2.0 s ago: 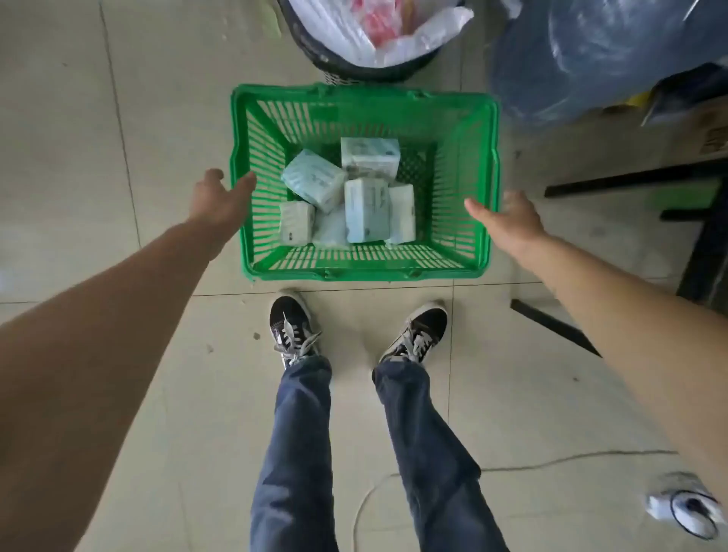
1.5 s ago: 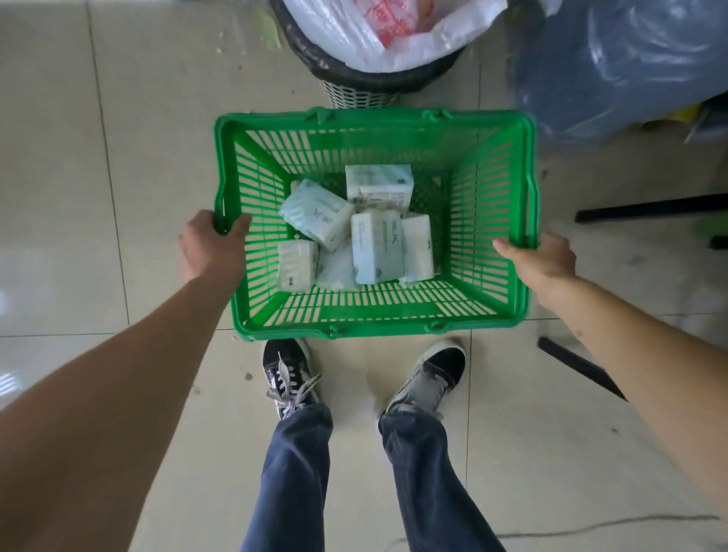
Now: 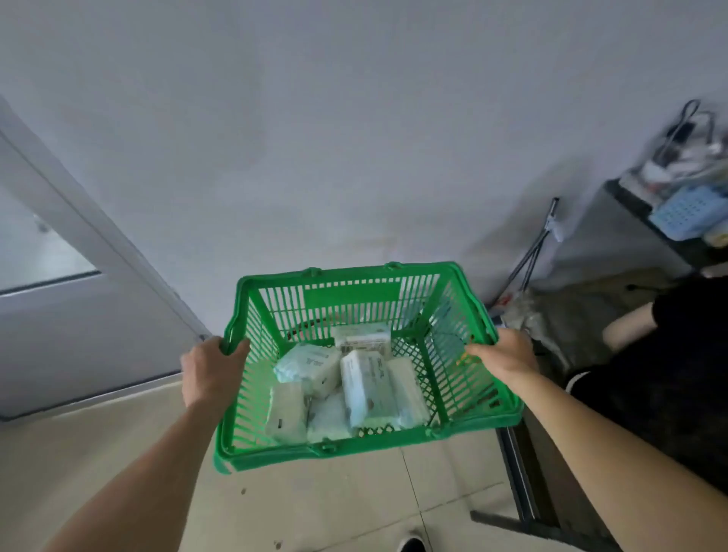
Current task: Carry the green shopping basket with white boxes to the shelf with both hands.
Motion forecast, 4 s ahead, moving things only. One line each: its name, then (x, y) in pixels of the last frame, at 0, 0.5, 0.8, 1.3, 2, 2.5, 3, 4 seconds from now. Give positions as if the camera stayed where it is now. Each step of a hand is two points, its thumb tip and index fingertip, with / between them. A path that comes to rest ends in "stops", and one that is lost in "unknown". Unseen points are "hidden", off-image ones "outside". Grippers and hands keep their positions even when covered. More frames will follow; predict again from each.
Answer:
green shopping basket: (364, 366) (381, 290) (403, 284) (401, 372) outside outside outside hidden
left hand: (245, 340)/(234, 364) (205, 230)/(182, 265) (226, 216)/(203, 253) (278, 274)/(252, 298) (470, 429)/(427, 432) outside outside unknown
right hand: (465, 347)/(479, 350) (525, 288)/(547, 295) (561, 289)/(598, 294) (569, 425)/(588, 425) outside unknown

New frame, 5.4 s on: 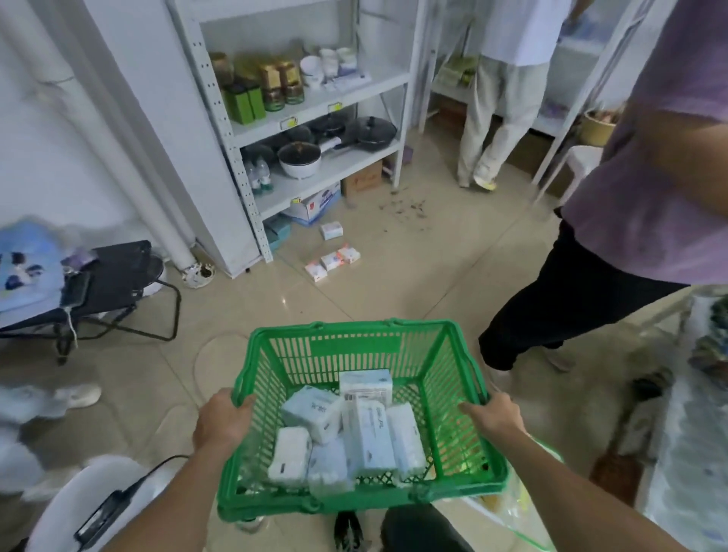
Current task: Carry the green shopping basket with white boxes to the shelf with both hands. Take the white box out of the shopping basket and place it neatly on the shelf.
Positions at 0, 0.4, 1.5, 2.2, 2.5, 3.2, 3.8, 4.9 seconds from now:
green shopping basket: (359, 419) (363, 345) (374, 209) (390, 156) (398, 143) (389, 130) (385, 160) (375, 207)
left hand: (251, 397)/(244, 406) (270, 323)/(260, 329) (312, 189)/(307, 193) (335, 143)/(331, 149) (347, 131)/(341, 136) (350, 138)/(345, 145) (357, 175)/(352, 178) (353, 224)/(350, 224)
right hand: (460, 405)/(476, 407) (447, 340)/(462, 342) (433, 216)/(443, 218) (438, 157)/(445, 160) (443, 143)/(449, 151) (424, 117)/(428, 121) (412, 148)/(415, 150) (401, 199)/(402, 193)

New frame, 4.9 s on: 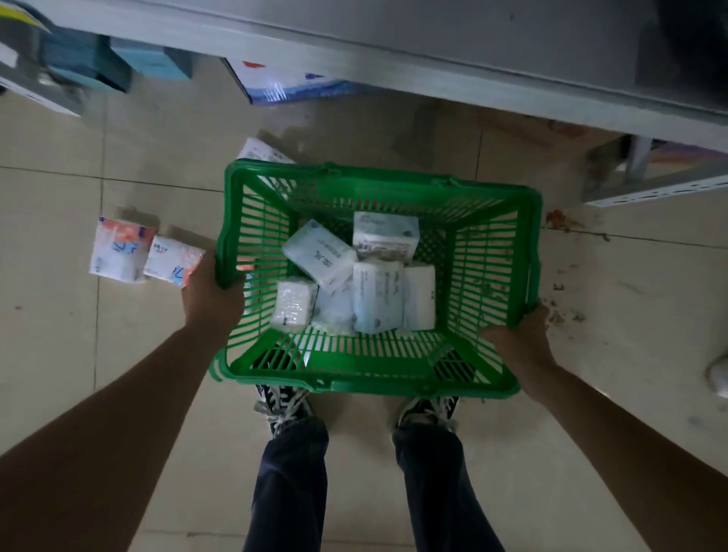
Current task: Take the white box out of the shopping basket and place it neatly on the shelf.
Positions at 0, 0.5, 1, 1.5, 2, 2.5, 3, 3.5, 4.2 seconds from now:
white tissue pack with barcode: (293, 305) (293, 305) (299, 296) (302, 295) (301, 306) (309, 315) (307, 278) outside hidden
pale blue and white tissue pack: (378, 296) (378, 296) (381, 296) (376, 299) (368, 307) (383, 308) (400, 268) hidden hidden
left hand: (235, 281)/(232, 269) (312, 304)/(307, 273) (320, 309)/(276, 292) (320, 302)/(284, 280) (319, 326)/(280, 309) (307, 331)/(290, 312) (290, 346)/(300, 295) unknown
right hand: (479, 331)/(515, 314) (399, 323)/(410, 293) (380, 283)/(397, 290) (380, 281)/(394, 285) (351, 289)/(386, 286) (357, 291)/(361, 295) (362, 265)/(360, 251) unknown

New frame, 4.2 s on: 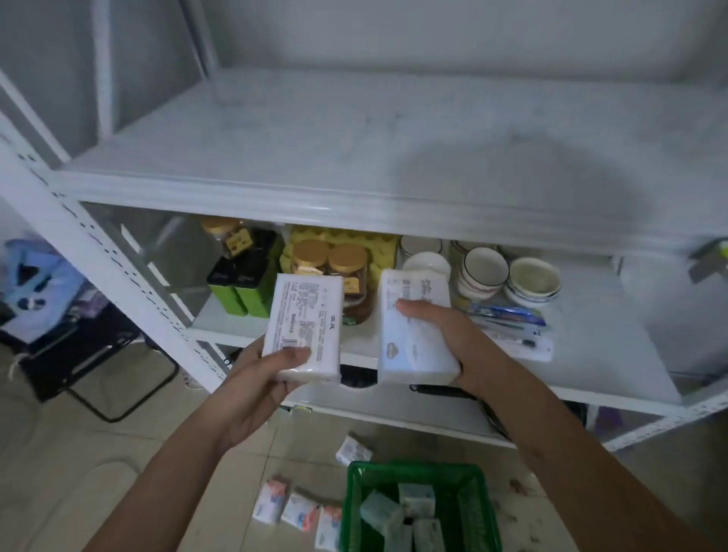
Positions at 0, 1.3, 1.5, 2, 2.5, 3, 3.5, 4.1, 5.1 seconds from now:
white tissue pack with barcode: (305, 327) (199, 109) (186, 114) (211, 103) (256, 79) (247, 73) (245, 79) stops
pale blue and white tissue pack: (415, 326) (279, 129) (266, 128) (275, 111) (299, 83) stops
left hand: (306, 356)/(312, 332) (193, 94)/(191, 91) (168, 102)/(174, 97) (208, 125)/(206, 93) (250, 94)/(236, 70) (235, 100)/(207, 50) (201, 139)/(210, 146) (329, 381)/(323, 343) (366, 539)/(373, 511)
right hand: (396, 310)/(394, 307) (256, 92)/(304, 105) (262, 94)/(292, 97) (250, 132)/(291, 100) (279, 94)/(320, 76) (295, 114)/(333, 66) (246, 163)/(267, 170) (389, 431)/(417, 408) (403, 542)/(417, 544)

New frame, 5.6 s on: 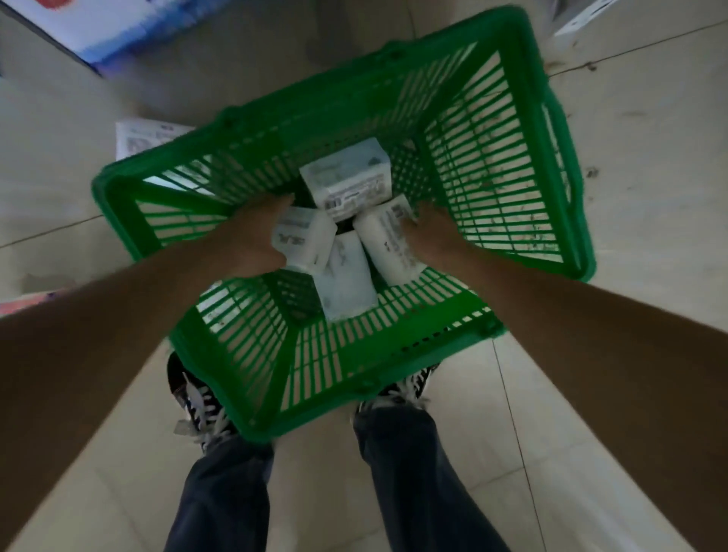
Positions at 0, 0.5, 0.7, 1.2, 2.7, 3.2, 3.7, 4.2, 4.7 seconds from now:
pale blue and white tissue pack: (288, 251) (302, 256) (297, 270) (284, 244) hidden hidden hidden hidden hidden
white tissue pack with loose flap: (391, 240) (388, 251) (393, 259) (422, 232) hidden hidden hidden hidden hidden
right hand: (399, 220)/(414, 209) (376, 261)/(391, 234) (376, 265)/(397, 231) (413, 217)/(401, 216) unknown

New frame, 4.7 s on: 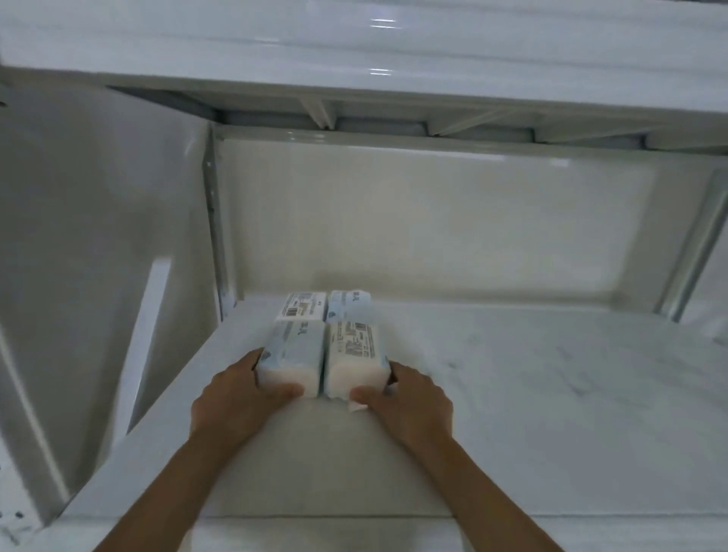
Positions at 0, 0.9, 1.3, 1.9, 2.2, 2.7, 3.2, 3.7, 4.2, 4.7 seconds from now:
left hand: (303, 386)/(265, 347) (288, 549)/(271, 515) outside outside outside outside outside outside outside outside
right hand: (352, 386)/(374, 367) outside/(407, 541) outside outside outside outside outside outside outside outside

